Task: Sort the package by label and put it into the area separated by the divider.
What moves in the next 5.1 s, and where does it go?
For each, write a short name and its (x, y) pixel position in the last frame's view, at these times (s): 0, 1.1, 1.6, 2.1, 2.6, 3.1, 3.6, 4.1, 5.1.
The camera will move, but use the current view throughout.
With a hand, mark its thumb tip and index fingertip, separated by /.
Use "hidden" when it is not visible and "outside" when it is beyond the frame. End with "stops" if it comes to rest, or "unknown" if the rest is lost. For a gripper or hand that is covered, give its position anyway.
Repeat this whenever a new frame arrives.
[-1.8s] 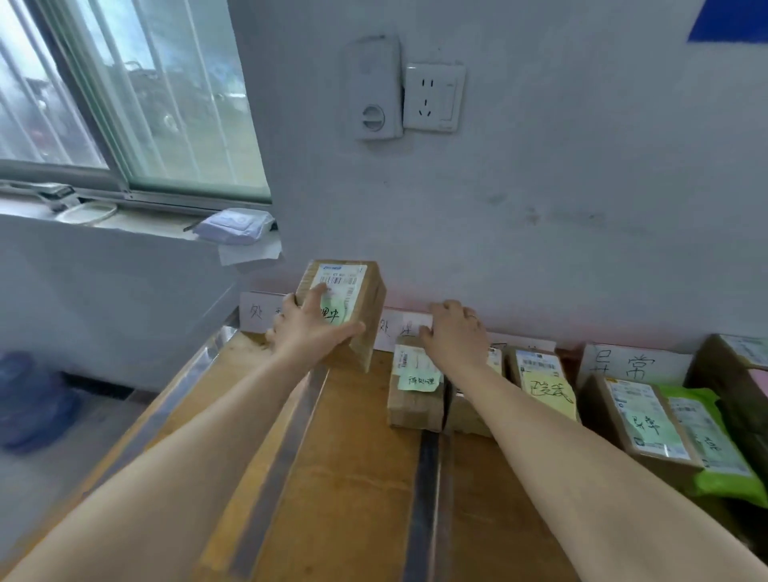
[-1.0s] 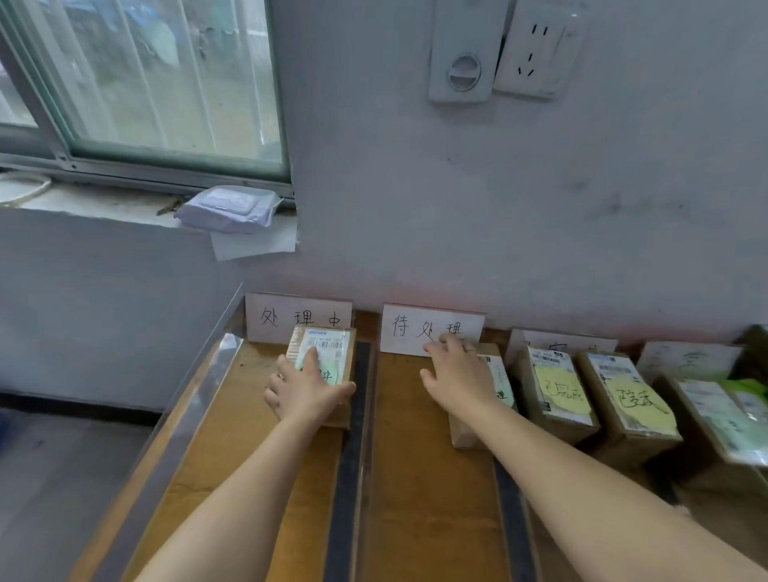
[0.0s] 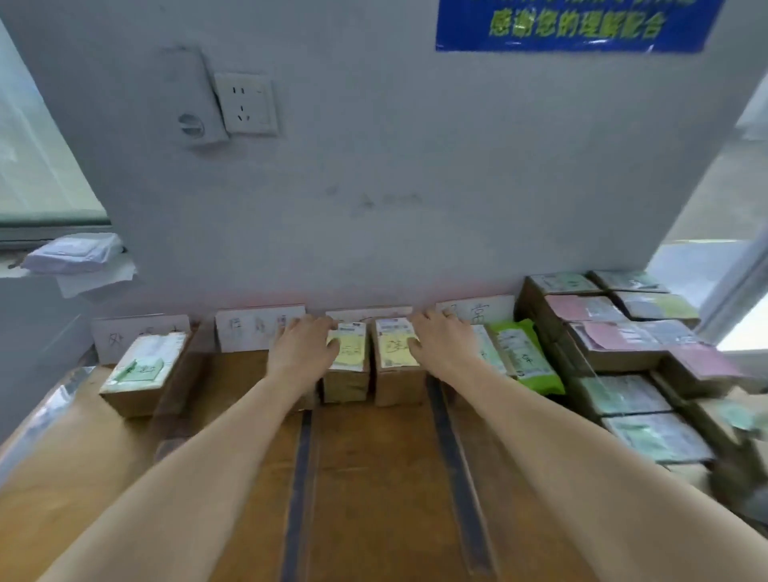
cardboard box with shipping label and curled green note: (734, 426) outside outside outside (724, 385) (690, 422) (682, 419) stops
cardboard box with pink note: (618, 342) (618, 342) (618, 342) (618, 342) (618, 342) (618, 342) (618, 342) (627, 339) (626, 321)
cardboard box with pink note: (702, 364) (702, 364) (702, 364) (702, 364) (702, 364) (702, 364) (702, 364) (686, 344) (679, 306)
left hand: (333, 334)/(334, 321) outside outside outside/(717, 313) (711, 383)/(671, 354) (659, 395)/(627, 355) (652, 359)/(632, 340) (633, 356)/(615, 320) (641, 333)/(601, 283)
right hand: (409, 334)/(411, 314) outside outside outside outside (765, 371)/(748, 366) (725, 354)/(716, 338) (670, 363)/(684, 347) (673, 326)/(673, 302)

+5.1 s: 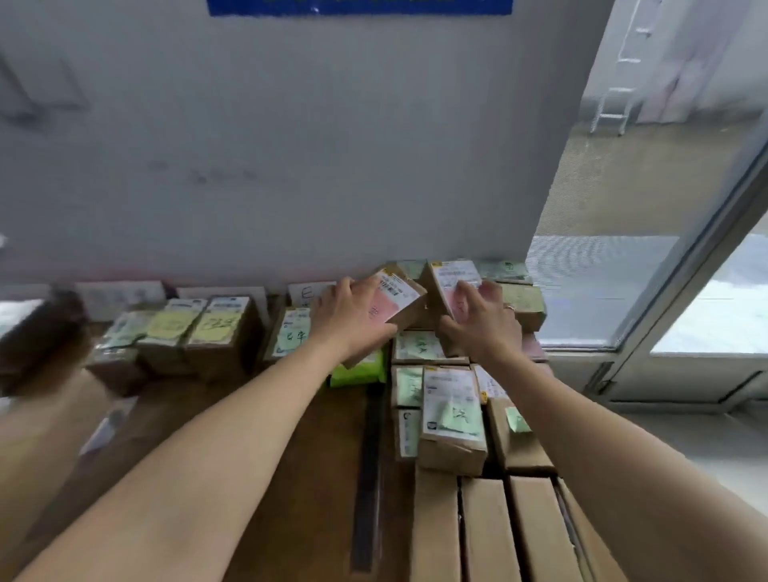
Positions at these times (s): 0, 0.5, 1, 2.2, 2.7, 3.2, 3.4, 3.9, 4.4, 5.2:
cardboard box with pink note: (386, 310) (86, 354) outside (86, 406) stops
cardboard box with pink note: (456, 298) (190, 333) (123, 404) (137, 409) stops
cardboard box with yellow note: (518, 305) (518, 305) (518, 305) (518, 305) (518, 305) (518, 305) (518, 305) (518, 305) (518, 305) (496, 310)
left hand: (397, 323)/(375, 269) (91, 363)/(47, 314) outside (66, 375)/(84, 363) (132, 365)/(146, 361) (353, 360)/(364, 351) (415, 356)/(424, 346) (448, 333)/(453, 321) (452, 316)/(452, 305) (437, 320)/(438, 280)
right hand: (441, 318)/(457, 293) (171, 350)/(194, 318) (96, 409)/(139, 386) (131, 391)/(151, 373) (210, 378)/(226, 360) (420, 388)/(425, 372) (485, 382)/(492, 367) (504, 355)/(504, 338) (505, 311)/(506, 288) (499, 330)/(501, 283)

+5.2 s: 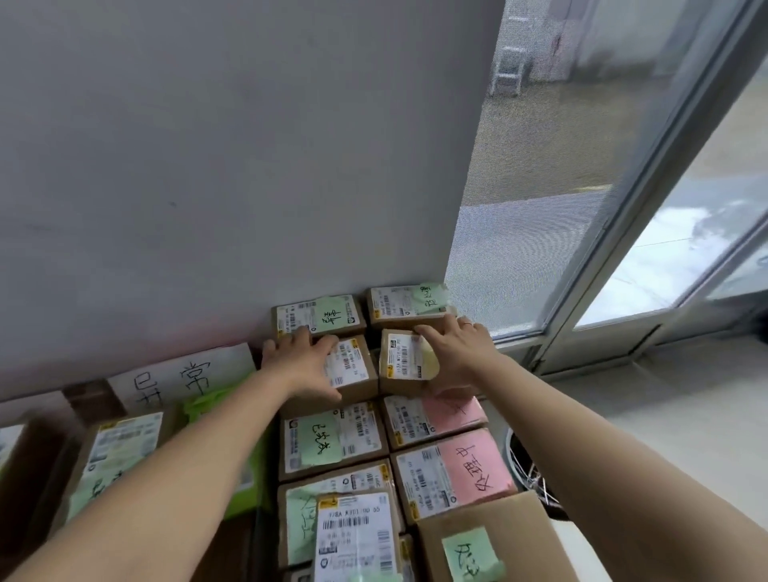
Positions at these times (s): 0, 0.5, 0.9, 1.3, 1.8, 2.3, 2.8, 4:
cardboard box with pink note: (330, 370) (353, 389) (345, 417) (354, 411) (246, 373) outside outside outside
cardboard box with yellow note: (416, 360) (437, 392) (439, 394) (429, 385) (357, 347) outside outside outside
left hand: (339, 397)/(336, 331) (377, 407)/(349, 343) (340, 385)/(344, 372) (374, 437)/(347, 375) (271, 415)/(230, 335) unknown
right hand: (423, 394)/(418, 322) (425, 389)/(446, 370) (474, 393)/(451, 372) (410, 423)/(425, 361) (332, 384)/(361, 319) outside outside outside

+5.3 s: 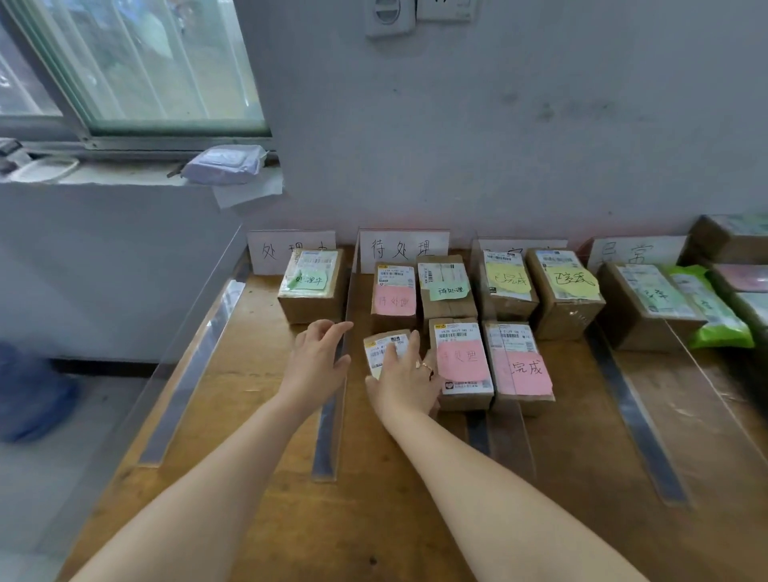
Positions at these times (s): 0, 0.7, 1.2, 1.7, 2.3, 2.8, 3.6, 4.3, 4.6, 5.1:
left hand: (346, 351)/(346, 316) (353, 346)/(358, 316) (462, 305)/(474, 283) outside outside outside outside outside outside outside
right hand: (369, 375)/(392, 338) (373, 359)/(395, 336) (520, 324)/(527, 306) outside outside outside outside outside outside outside

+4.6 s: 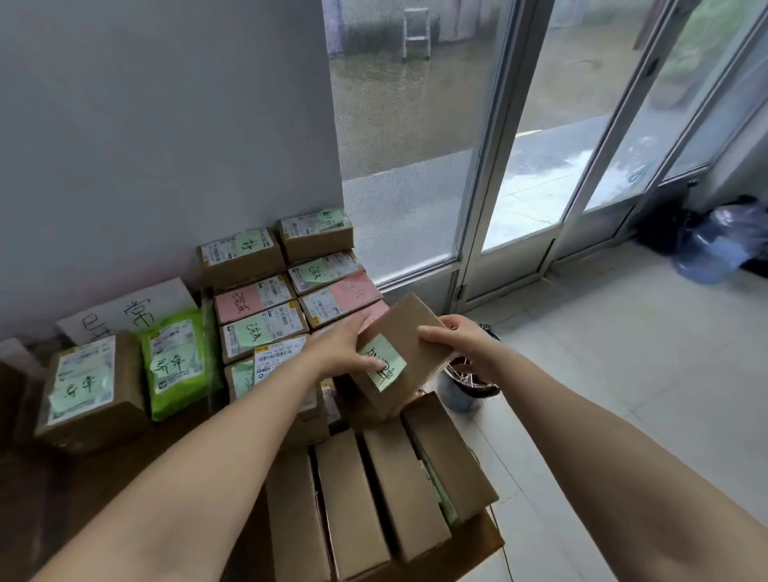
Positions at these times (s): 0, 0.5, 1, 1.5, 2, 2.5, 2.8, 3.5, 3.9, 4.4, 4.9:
cardboard box with shipping label and curled green note: (288, 384) (288, 384) (288, 384) (271, 391) outside outside outside outside stops
wide plain cardboard box with green note: (398, 354) (299, 312) (171, 325) (49, 399) outside outside outside outside outside outside outside
left hand: (388, 364)/(372, 308) (296, 328)/(287, 293) (172, 326)/(161, 316) (45, 398)/(35, 389) outside outside outside outside outside outside outside
right hand: (417, 328)/(422, 332) (330, 266)/(345, 268) (243, 368)/(260, 340) (226, 407)/(258, 363) outside outside outside outside outside outside outside

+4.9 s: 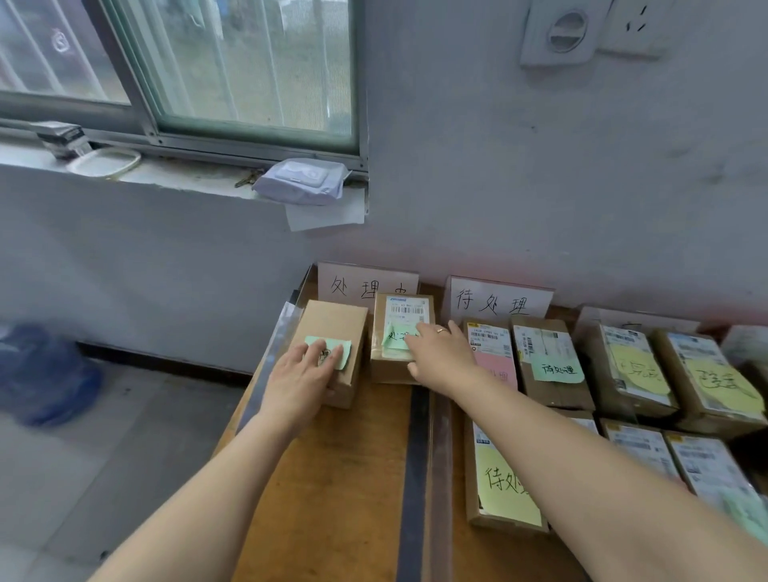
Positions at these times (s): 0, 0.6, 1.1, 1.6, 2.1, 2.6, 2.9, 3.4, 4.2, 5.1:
wide plain cardboard box with green note: (329, 350) (331, 323) (357, 352) hidden hidden hidden hidden hidden hidden hidden
left hand: (337, 384)/(340, 333) (336, 345)/(348, 317) (504, 368)/(500, 351) outside outside outside outside outside outside outside
right hand: (411, 359)/(409, 342) (398, 361)/(390, 341) (553, 379)/(546, 367) outside outside outside outside outside outside outside

